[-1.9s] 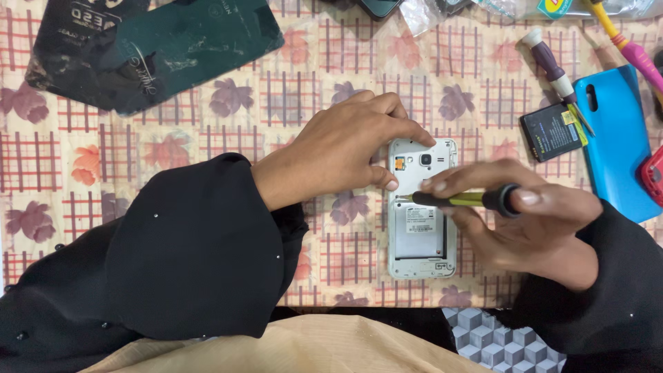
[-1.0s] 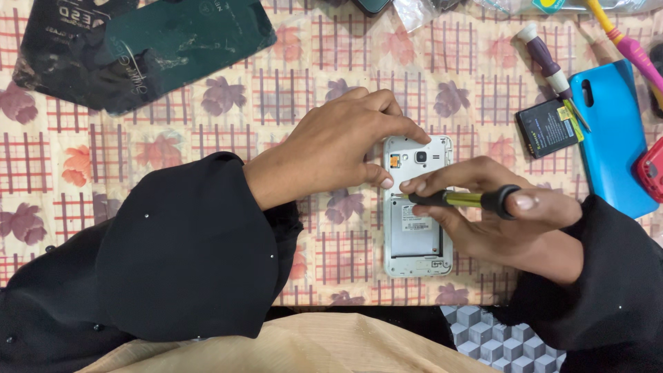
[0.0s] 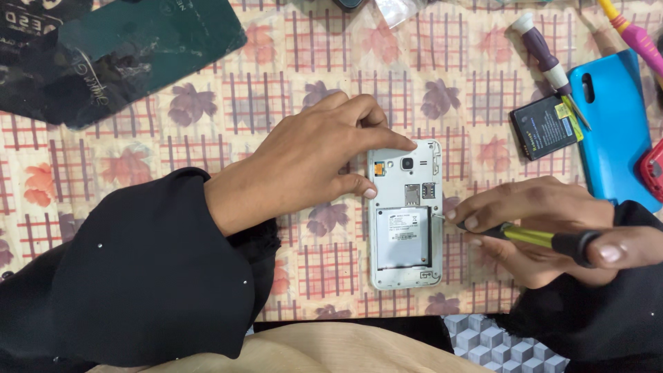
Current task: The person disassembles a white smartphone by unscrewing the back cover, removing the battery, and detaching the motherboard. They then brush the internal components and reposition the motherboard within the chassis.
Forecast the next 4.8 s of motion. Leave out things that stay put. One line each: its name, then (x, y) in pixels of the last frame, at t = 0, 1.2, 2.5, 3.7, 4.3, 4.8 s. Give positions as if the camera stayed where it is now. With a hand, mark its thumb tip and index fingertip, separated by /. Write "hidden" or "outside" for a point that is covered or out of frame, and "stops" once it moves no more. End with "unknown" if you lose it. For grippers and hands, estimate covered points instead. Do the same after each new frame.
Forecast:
white smartphone: (405, 214) (403, 213) (405, 212) (410, 179) stops
green and black screwdriver: (524, 235) (509, 230) (514, 221) (529, 181) (535, 180) (536, 182)
left hand: (368, 203)/(409, 153) (368, 201)/(406, 151) (370, 199)/(406, 149) (376, 284)/(403, 133) (386, 272)/(394, 130) (387, 273)/(394, 129)
right hand: (472, 242)/(474, 216) (488, 251)/(591, 247) (479, 231)/(501, 189) (494, 189)/(569, 161) (485, 197)/(609, 172) (495, 187)/(621, 174)

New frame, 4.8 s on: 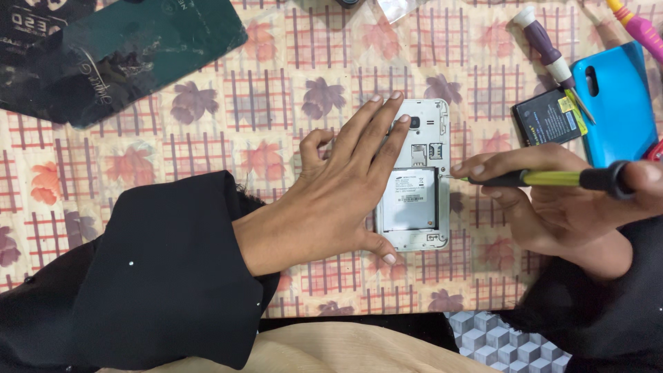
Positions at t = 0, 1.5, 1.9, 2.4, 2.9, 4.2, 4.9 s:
white smartphone: (413, 175) (407, 163) stops
green and black screwdriver: (541, 178) (539, 247) (527, 251) (525, 259) (524, 266) (508, 279) (508, 270)
left hand: (388, 269)/(396, 125) (381, 252)/(387, 114) (388, 255)/(389, 117) stops
right hand: (499, 183)/(629, 171) (478, 266)/(482, 242) (470, 259)/(477, 237) (472, 275)/(468, 251) (590, 273)/(479, 258) (480, 294)/(573, 307) (495, 295)/(586, 286)

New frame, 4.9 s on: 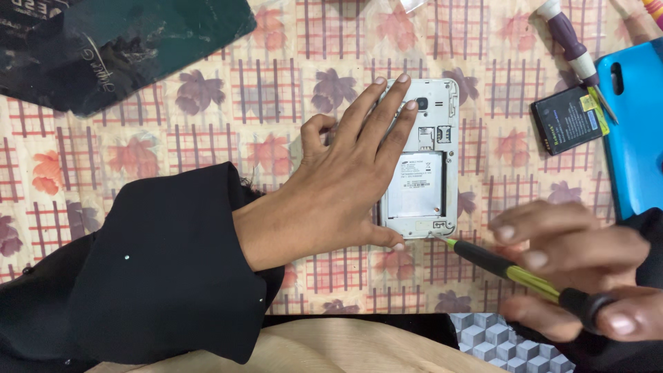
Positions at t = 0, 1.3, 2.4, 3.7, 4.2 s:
green and black screwdriver: (522, 277) (524, 275) (523, 279) (516, 288) (465, 303)
left hand: (396, 251)/(403, 114) (396, 251)/(404, 113) (397, 252)/(402, 112) (399, 227)/(410, 114) (396, 226)/(409, 116)
right hand: (505, 299)/(610, 300) (483, 284)/(516, 274) (547, 300)/(501, 255) (480, 274)/(498, 267) (489, 362)/(484, 329)

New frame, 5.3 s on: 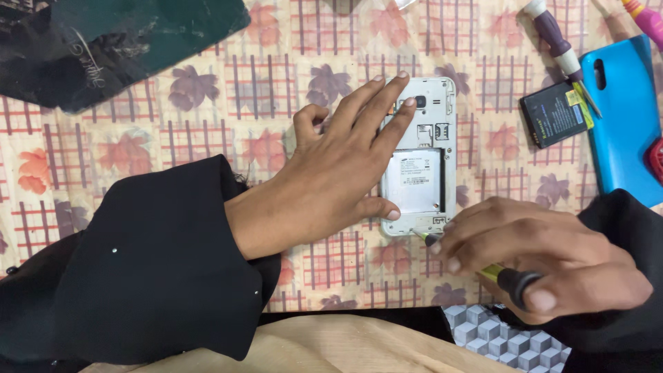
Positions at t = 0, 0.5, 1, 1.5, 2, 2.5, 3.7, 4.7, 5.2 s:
green and black screwdriver: (481, 266) (482, 259) (475, 255) (474, 260) (479, 261) (490, 252) (468, 259) (463, 256) (468, 257)
right hand: (538, 298)/(530, 282) (454, 284)/(505, 269) (465, 280)/(546, 269) (512, 275)/(446, 251) (531, 272)/(447, 263) (574, 268)/(449, 249) (521, 279)/(504, 278) (434, 282)/(538, 268) (440, 260)/(509, 247)

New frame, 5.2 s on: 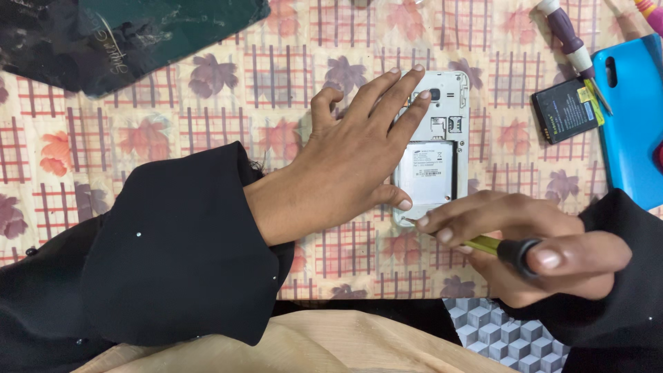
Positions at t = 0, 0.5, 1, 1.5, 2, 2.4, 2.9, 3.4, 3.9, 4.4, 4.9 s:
white smartphone: (431, 149) (431, 149) (430, 151) (418, 156) (419, 162) (419, 173) (421, 176) (425, 178) (423, 177) (421, 176) (422, 182)
green and black screwdriver: (477, 241) (472, 240) (548, 200) (496, 96) (485, 115) (478, 133) (564, 139) (497, 171) (574, 154) (552, 174) (507, 96)
left hand: (401, 209)/(419, 101) (400, 209)/(419, 100) (397, 210)/(417, 102) (395, 177)/(390, 76) (395, 168)/(399, 78) (383, 198)/(407, 90) (383, 186)/(421, 93) (385, 187)/(422, 94) (385, 184)/(420, 94) (383, 188)/(421, 96) (399, 187)/(427, 101)
right hand: (447, 249)/(519, 225) (535, 252)/(449, 243) (555, 211)/(514, 204) (444, 166)/(496, 49) (438, 162)/(486, 61) (438, 175)/(469, 78) (518, 145)/(617, 116) (476, 179)/(587, 173) (519, 151)/(634, 131) (519, 182)/(628, 146) (506, 115)/(488, 70)

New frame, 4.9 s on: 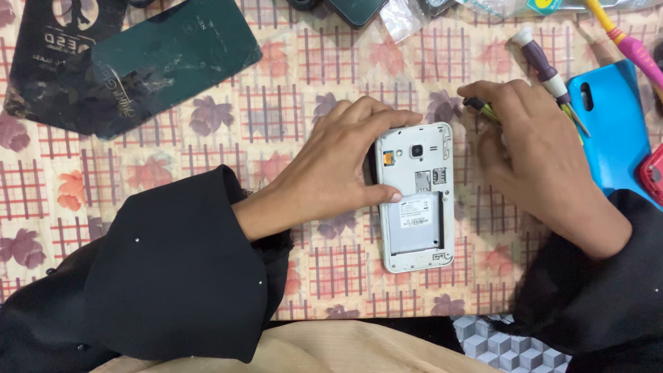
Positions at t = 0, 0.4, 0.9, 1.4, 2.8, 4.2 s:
white smartphone: (415, 197) (426, 186) (426, 191) (415, 204) (429, 180) (376, 177)
green and black screwdriver: (490, 113) (517, 129) stops
black display panel with orange flex cable: (370, 176) (377, 179) (380, 180) (367, 190) (453, 96) (453, 96)
left hand: (394, 203)/(415, 121) (402, 190)/(431, 113) (397, 158)/(425, 96) (382, 157)/(402, 125) (407, 61)/(407, 40) (350, 195)/(326, 143)
right hand: (490, 130)/(469, 91) (485, 126)/(464, 110) (458, 151)/(449, 113) (460, 197)/(461, 127) (464, 165)/(466, 87) (389, 191)/(410, 104)

